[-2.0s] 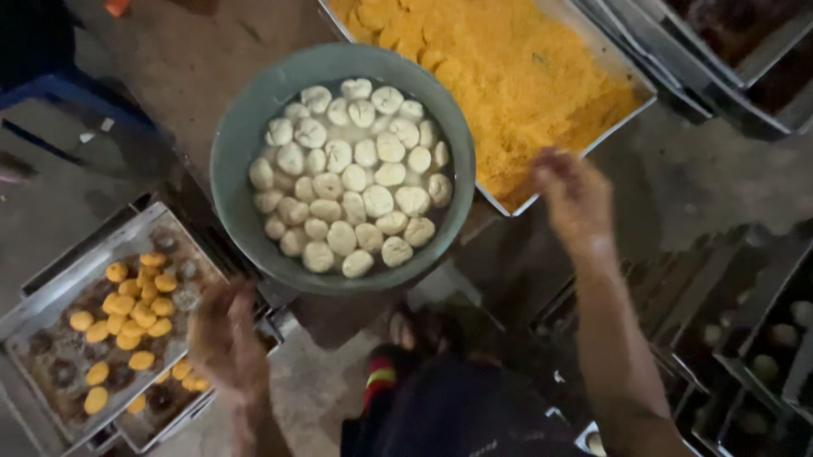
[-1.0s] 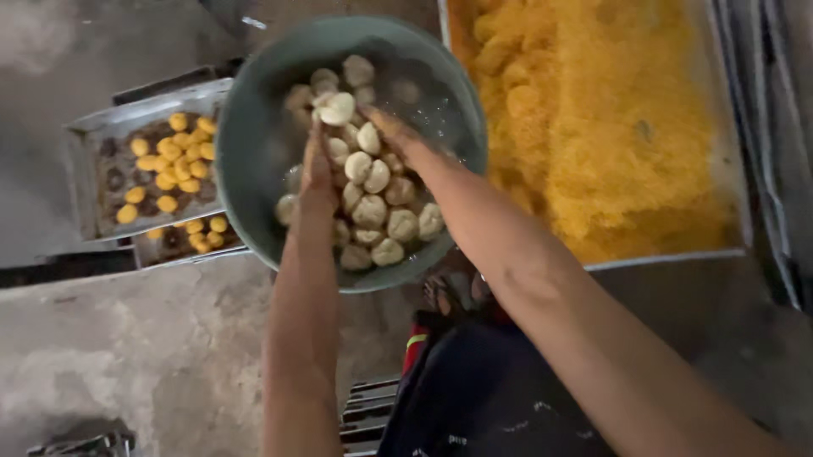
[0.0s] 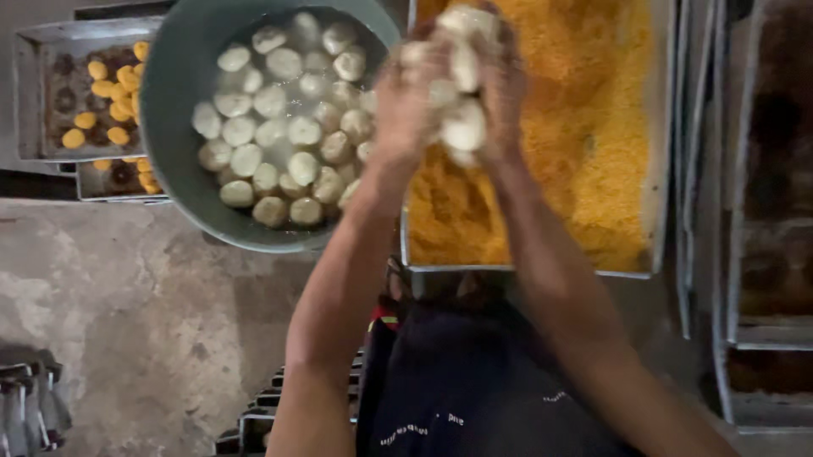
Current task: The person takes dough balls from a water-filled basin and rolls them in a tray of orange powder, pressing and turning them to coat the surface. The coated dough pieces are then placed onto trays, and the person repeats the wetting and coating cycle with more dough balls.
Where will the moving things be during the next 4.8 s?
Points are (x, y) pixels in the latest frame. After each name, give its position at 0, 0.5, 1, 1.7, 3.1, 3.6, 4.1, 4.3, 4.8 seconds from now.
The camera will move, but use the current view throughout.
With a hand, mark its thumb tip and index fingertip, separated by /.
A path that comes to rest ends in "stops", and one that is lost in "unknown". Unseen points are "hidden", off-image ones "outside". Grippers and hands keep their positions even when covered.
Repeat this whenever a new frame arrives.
bunch of dough balls: (457, 83) (569, 137) (569, 137) (569, 137) (569, 137) hidden hidden hidden hidden
bunch of dough balls: hidden (297, 95) (294, 68) (251, 72) hidden hidden hidden hidden hidden
bunch of dough balls: hidden hidden hidden hidden (337, 156) (303, 137) (521, 79) (570, 89) (571, 103)
left hand: (445, 49)/(424, 41) (237, 96)/(201, 97) (200, 16)/(249, 23) (226, 23)/(256, 25) (314, 125)/(322, 150) (274, 117)/(304, 132) (504, 86)/(514, 68) (546, 94)/(533, 60) (184, 93)/(241, 91)
right hand: (474, 48)/(472, 19) (474, 62)/(479, 28) outside/(302, 10) (248, 31)/(246, 31) (329, 146)/(356, 139) (283, 122)/(293, 120) (507, 92)/(534, 50) (569, 79)/(597, 37) outside

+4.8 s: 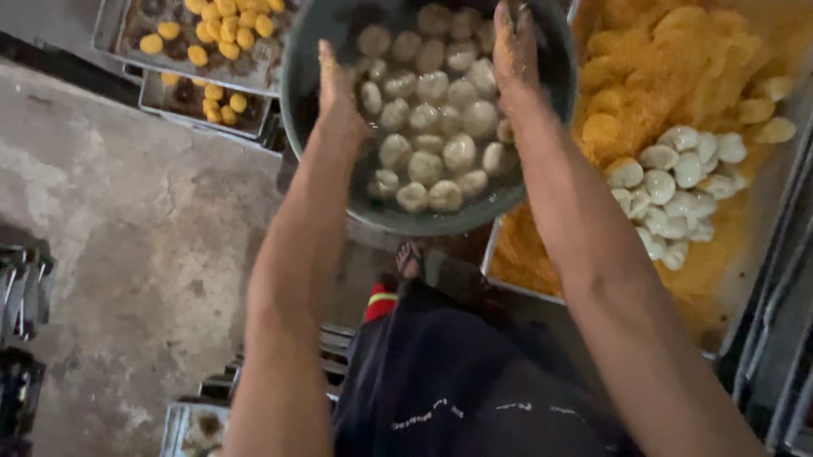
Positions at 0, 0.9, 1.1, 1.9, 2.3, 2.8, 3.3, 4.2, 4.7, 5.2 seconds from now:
bunch of dough balls: (429, 89) (379, 37) (480, 65) (699, 136) (699, 136) hidden hidden hidden hidden hidden
bunch of dough balls: hidden hidden hidden (422, 143) (437, 172) (435, 190) (450, 136) (604, 188) (604, 188) hidden
bunch of dough balls: hidden hidden hidden hidden hidden (422, 53) (422, 53) (422, 53) (410, 48) (383, 26)
left hand: (320, 37)/(365, 52) outside (468, 56)/(483, 44) (370, 87)/(366, 60) (430, 131)/(434, 164) (410, 145)/(435, 177) (416, 129)/(445, 125) (320, 64)/(364, 74) (362, 25)/(390, 29) outside
right hand: outside (376, 9)/outside (480, 77)/(492, 52) (467, 116)/(474, 49) (457, 185)/(476, 148) (409, 180)/(427, 151) (424, 150)/(454, 107) (513, 30)/(542, 27) outside/(436, 3) (366, 31)/outside

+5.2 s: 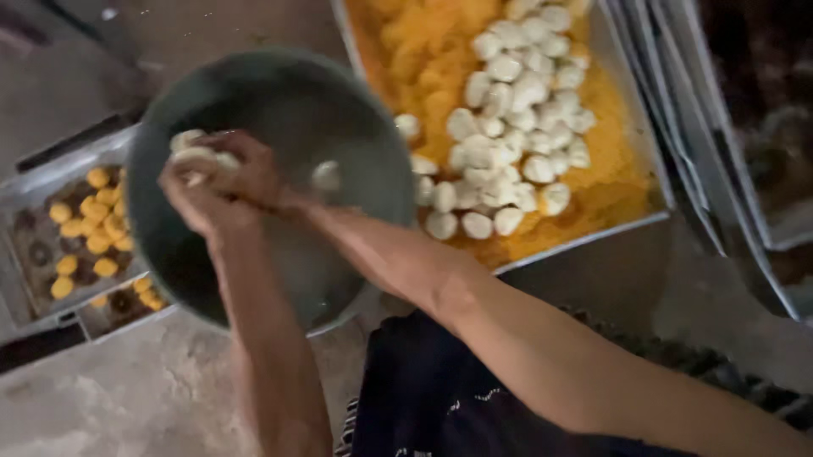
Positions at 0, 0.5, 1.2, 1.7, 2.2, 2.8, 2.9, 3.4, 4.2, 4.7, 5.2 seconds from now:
bunch of dough balls: (203, 159) (621, 117) (609, 149) (609, 149) (609, 149) (609, 149) (609, 149) (609, 149) hidden hidden hidden
bunch of dough balls: hidden (288, 215) (315, 216) (340, 282) (398, 153) (511, 143) (511, 143) (511, 143) (505, 161) (495, 149) (510, 129)
left hand: (168, 150)/(190, 134) (626, 121)/(623, 118) (278, 179)/(273, 193) (345, 298)/(350, 271) (374, 212)/(365, 191) (473, 222)/(428, 191) (476, 236)/(433, 200) (518, 253)/(472, 201) (489, 225)/(453, 169) (509, 235)/(460, 209) (479, 186)/(428, 156)
right hand: (193, 172)/(190, 128) (616, 121)/(608, 100) (348, 213)/(318, 178) (386, 269)/(374, 263) (415, 160)/(403, 120) (635, 185)/(634, 170) (622, 188)/(625, 173) (563, 188)/(597, 169) (569, 148)/(570, 117) (512, 208)/(524, 187) (588, 144)/(571, 130)

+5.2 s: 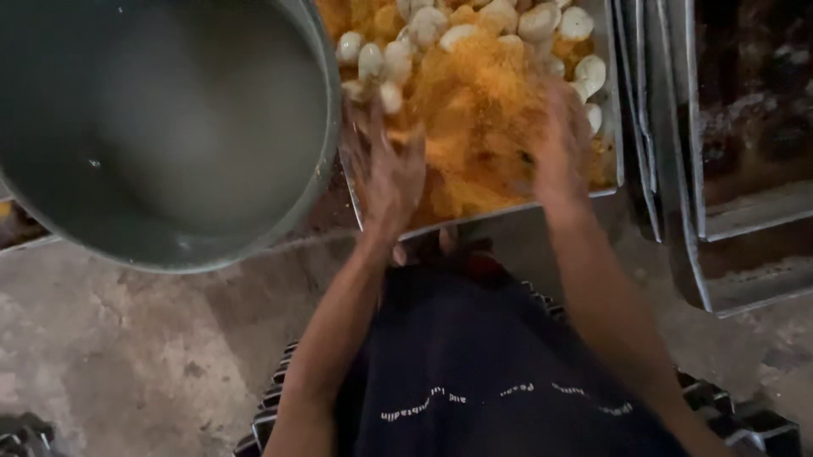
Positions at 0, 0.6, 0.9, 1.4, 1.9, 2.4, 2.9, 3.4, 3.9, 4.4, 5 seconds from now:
bunch of dough balls: (470, 70) (463, 12) (460, 12) (464, 59) (455, 20) (457, 11) (433, 52) (462, 63) (424, 77) (452, 59) (446, 83)
left hand: (428, 133)/(373, 87) (424, 45)/(373, 26) (411, 55)/(415, 48) (460, 113)/(376, 89) (413, 90)/(376, 65) (403, 3)/outside (371, 36)/(356, 16) (405, 22)/(377, 11) (385, 67)/(371, 37) (462, 88)/(390, 69) (450, 178)/(391, 131)
right hand: (551, 100)/(537, 82) outside outside (595, 78)/(591, 72) outside outside (430, 65)/(423, 36) (544, 25)/(521, 20) (466, 51)/(449, 20) (544, 39)/(532, 25) (511, 108)/(540, 71)

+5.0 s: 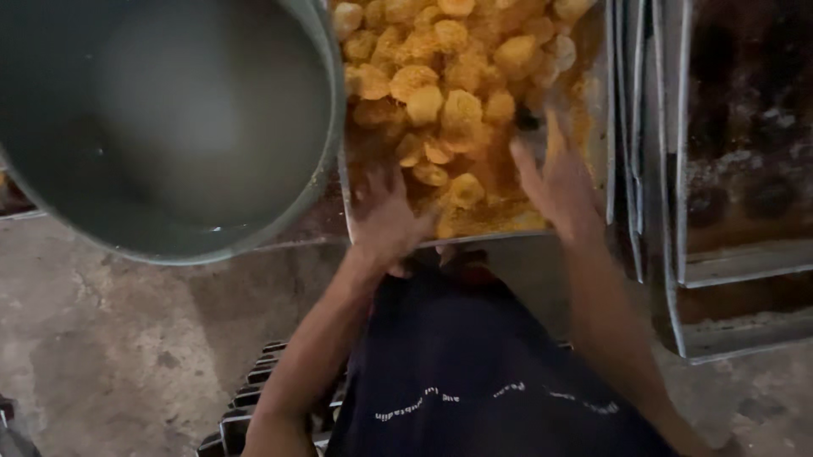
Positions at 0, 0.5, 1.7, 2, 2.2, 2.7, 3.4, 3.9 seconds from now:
bunch of dough balls: (451, 108) (460, 81) (471, 17) (467, 37) (472, 6) (489, 2) (481, 56) (470, 14)
left hand: (445, 200)/(392, 149) (480, 163)/(448, 117) (414, 49)/outside outside outside outside (459, 14)/outside (430, 5)/outside
right hand: (510, 140)/(542, 107) (507, 107)/(483, 103) outside outside outside outside outside outside

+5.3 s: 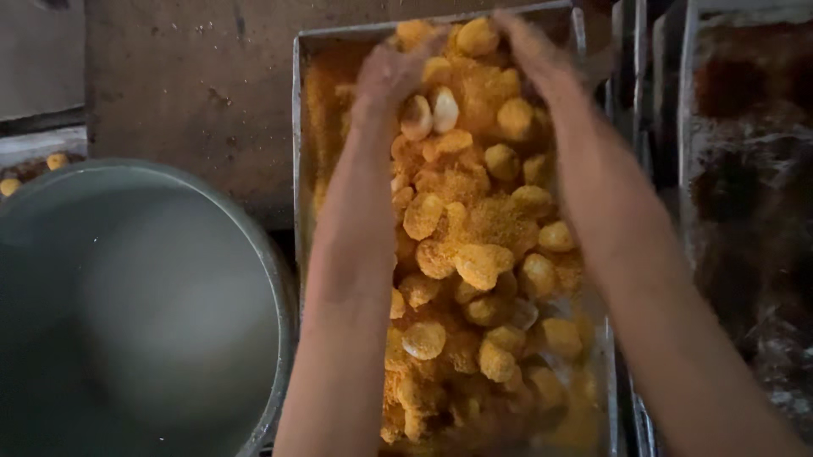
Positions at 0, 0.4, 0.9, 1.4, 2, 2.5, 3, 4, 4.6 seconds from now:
bunch of dough balls: (464, 140) (455, 200) (480, 228) (467, 246) (451, 234) (475, 245) (447, 216) (458, 230) (457, 196)
left hand: (449, 36)/(402, 60) (443, 156)/(412, 111) (428, 163)/(395, 141) (414, 215)/(363, 183) (407, 214)/(388, 183) (428, 236)/(375, 199) (399, 227)/(380, 191) (385, 168)/(357, 155) (384, 177)/(401, 130)
right hand: (491, 4)/(479, 0) (467, 138)/(483, 116) (535, 143)/(511, 128) (534, 89)/(527, 79) (509, 170)/(499, 142) (560, 217)/(561, 199) (514, 149)/(518, 98) (511, 72)/(517, 53) (499, 124)/(470, 108)

